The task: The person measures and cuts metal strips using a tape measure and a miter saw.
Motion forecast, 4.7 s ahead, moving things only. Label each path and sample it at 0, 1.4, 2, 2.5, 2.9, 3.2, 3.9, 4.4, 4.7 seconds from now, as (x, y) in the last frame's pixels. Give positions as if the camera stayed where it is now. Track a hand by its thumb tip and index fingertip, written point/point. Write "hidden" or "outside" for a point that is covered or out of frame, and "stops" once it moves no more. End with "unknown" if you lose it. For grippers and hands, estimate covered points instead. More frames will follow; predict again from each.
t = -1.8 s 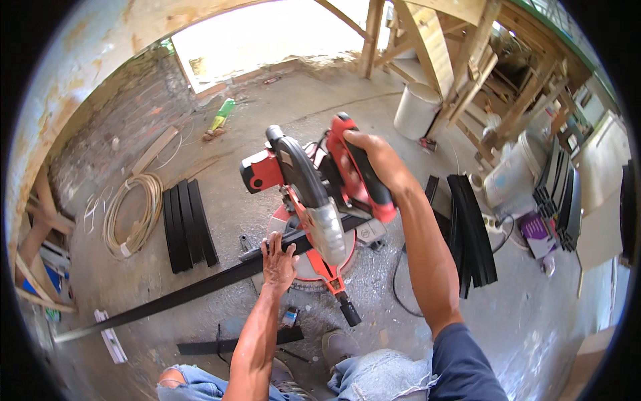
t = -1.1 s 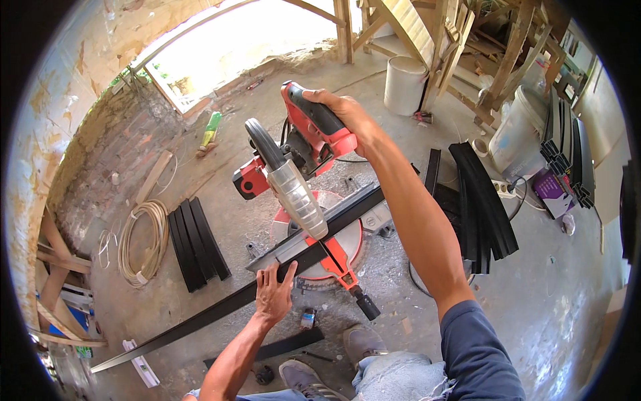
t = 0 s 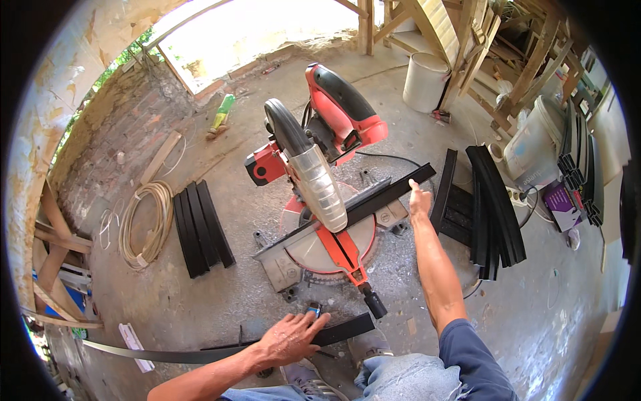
long black metal strip: (220, 356) (201, 346) stops
short black metal strip: (386, 195) (150, 267) (136, 281) (133, 288) (129, 275) (120, 272) (109, 278) (97, 276) (91, 284)
black and yellow tape measure: (264, 372) (264, 372) (264, 372) (264, 372) (264, 372) (264, 372) (261, 366) (258, 362) (257, 360)
left hand: (316, 348)/(324, 316) (238, 291)/(227, 262) (127, 283)/(122, 278) (128, 281)/(124, 275) (125, 269)/(121, 260) (115, 269)/(108, 258) (114, 278)/(109, 274) (110, 274)/(107, 267) (101, 280)/(97, 271)
right hand: (411, 182)/(418, 188) (250, 299)/(227, 260) (311, 333)/(301, 323) (314, 347)/(293, 348) (304, 339)/(290, 337) (310, 318)/(290, 311) (267, 379)/(260, 379) (264, 384)/(252, 375) (246, 370)/(257, 359)

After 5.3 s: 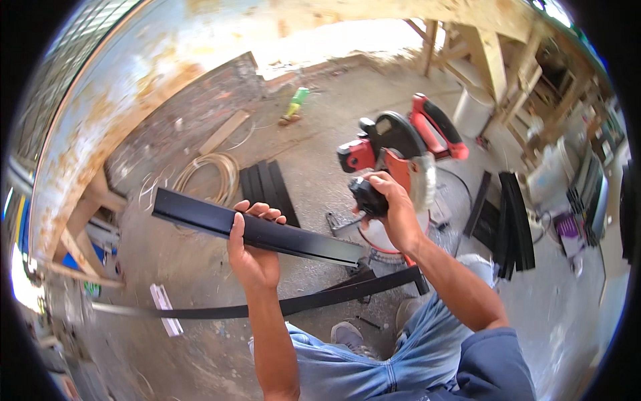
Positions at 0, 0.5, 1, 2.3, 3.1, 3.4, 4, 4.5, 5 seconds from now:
short black metal strip: (258, 233) (318, 224) (286, 218) (289, 216) (240, 238) (240, 238) (238, 239) (225, 237) (336, 253)
black and yellow tape measure: (369, 196) (357, 208) (372, 213) (367, 233) (393, 206) (393, 205) (416, 195) (442, 183) (460, 307)
left hand: (236, 219)/(248, 204) (337, 218)/(327, 209) (300, 208)/(287, 202) (269, 215)/(306, 201) (158, 254)/(190, 233) (158, 254)/(188, 233) (157, 255)/(188, 233) (200, 216)/(216, 215) (359, 257)/(351, 236)
right hand: (372, 181)/(361, 183) (347, 216)/(352, 194) (365, 223)/(362, 198) (362, 233)/(353, 221) (378, 220)/(373, 199) (379, 220)/(374, 198) unknown

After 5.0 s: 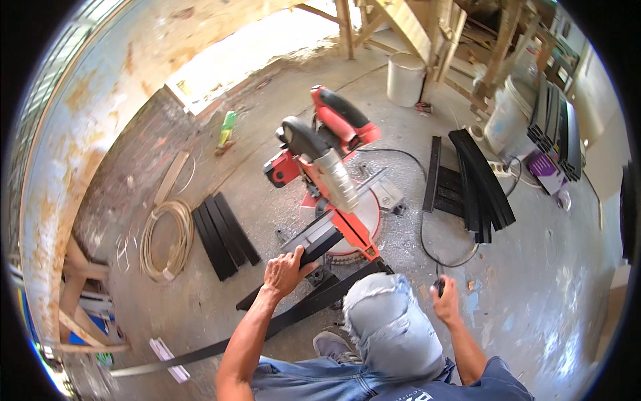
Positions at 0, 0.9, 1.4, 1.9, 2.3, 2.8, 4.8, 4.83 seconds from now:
red and black miter saw: (322, 170) (322, 170) (322, 170) (329, 174) (343, 198) stops
short black metal strip: (290, 269) (300, 254) (295, 254) (300, 253) stops
black and yellow tape measure: (439, 288) (431, 311) (435, 304) (435, 304) hidden hidden hidden hidden
left hand: (315, 266)/(301, 248) (319, 251)/(324, 233) (319, 249)/(319, 232) (326, 243)/(325, 230) (333, 241)/(332, 228) stops
right hand: (434, 289)/(444, 276) (424, 317)/(432, 306) (414, 173)/(418, 158) (341, 120)/(343, 106) (395, 184)/(404, 157) (400, 184)/(409, 159) unknown

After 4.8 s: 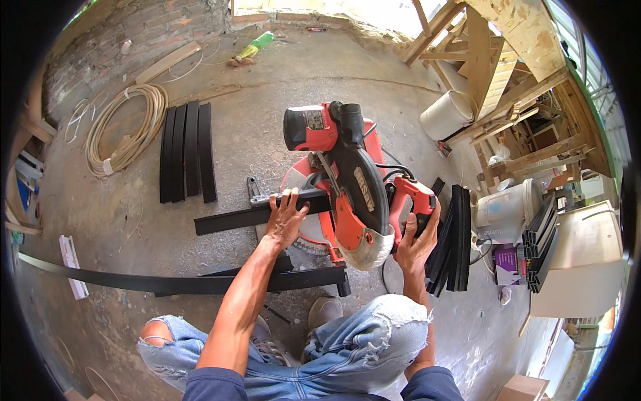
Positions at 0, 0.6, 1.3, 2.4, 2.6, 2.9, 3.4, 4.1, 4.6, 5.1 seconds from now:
red and black miter saw: (353, 192) (353, 192) (353, 193) (356, 181) (356, 176) (357, 176) (357, 176) (355, 181) stops
right hand: (414, 214)/(436, 198) (414, 214)/(436, 198) (414, 214)/(434, 198) (442, 150)/(416, 172) (441, 141)/(420, 166) (442, 145)/(419, 169) (445, 148)/(417, 174) (445, 161)/(415, 183) (444, 170)/(413, 184) (445, 175)/(412, 185)

